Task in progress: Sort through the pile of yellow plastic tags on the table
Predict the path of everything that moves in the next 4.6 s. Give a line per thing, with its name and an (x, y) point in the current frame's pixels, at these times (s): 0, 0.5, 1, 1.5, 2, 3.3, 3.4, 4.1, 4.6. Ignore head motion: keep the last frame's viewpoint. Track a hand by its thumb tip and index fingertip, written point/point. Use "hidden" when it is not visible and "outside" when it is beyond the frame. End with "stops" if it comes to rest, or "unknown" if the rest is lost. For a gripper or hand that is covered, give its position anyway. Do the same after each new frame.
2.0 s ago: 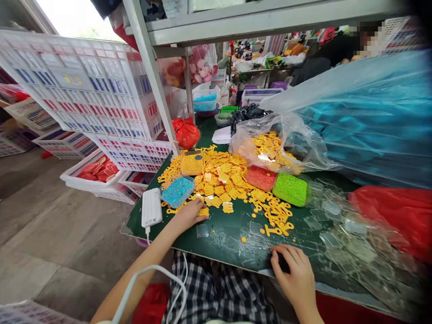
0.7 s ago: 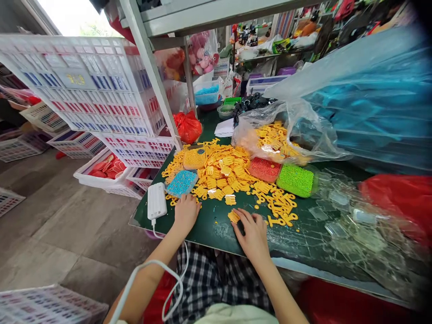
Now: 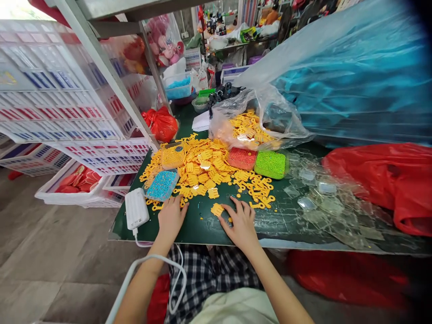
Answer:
yellow plastic ring handle: hidden (181, 201) (208, 207) (206, 206) stops
left hand: (186, 203)/(182, 196) (184, 199)/(186, 194) (209, 212)/(215, 211) (210, 216)/(219, 217) (160, 175)/(161, 177) (219, 198)/(216, 200) (219, 198)/(217, 200) (198, 185)/(201, 185) (167, 181)/(164, 183)
right hand: (221, 216)/(221, 207) (221, 216)/(218, 205) (221, 215)/(217, 205) (220, 216)/(218, 205) (220, 216)/(220, 205) (217, 208)/(218, 199) stops

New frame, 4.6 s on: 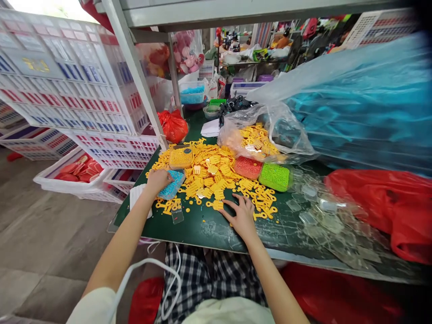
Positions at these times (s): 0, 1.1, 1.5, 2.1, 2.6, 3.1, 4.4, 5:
left hand: (173, 180)/(170, 181) (221, 200)/(223, 199) (220, 200)/(222, 200) (181, 149)/(182, 151) (185, 158)/(182, 155) (185, 157)/(181, 157) (219, 200)/(222, 198) (182, 157)/(180, 160)
right hand: (221, 209)/(223, 202) (222, 207)/(223, 199) (222, 208)/(223, 200) (223, 208)/(222, 201) (222, 207)/(221, 200) (223, 207)/(223, 197) (223, 208)/(222, 205) (264, 215)/(258, 212)

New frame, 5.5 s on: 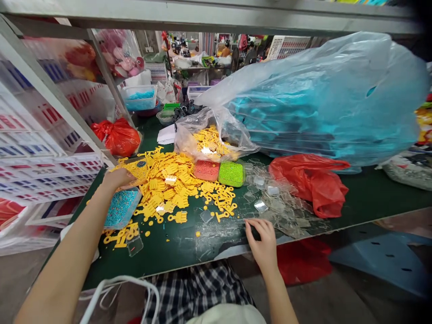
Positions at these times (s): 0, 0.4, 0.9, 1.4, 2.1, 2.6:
right hand: (246, 224)/(243, 221) (241, 226)/(237, 224) (229, 218)/(226, 217) (207, 172)/(209, 170) (209, 169)/(209, 172) (183, 219)/(183, 220)

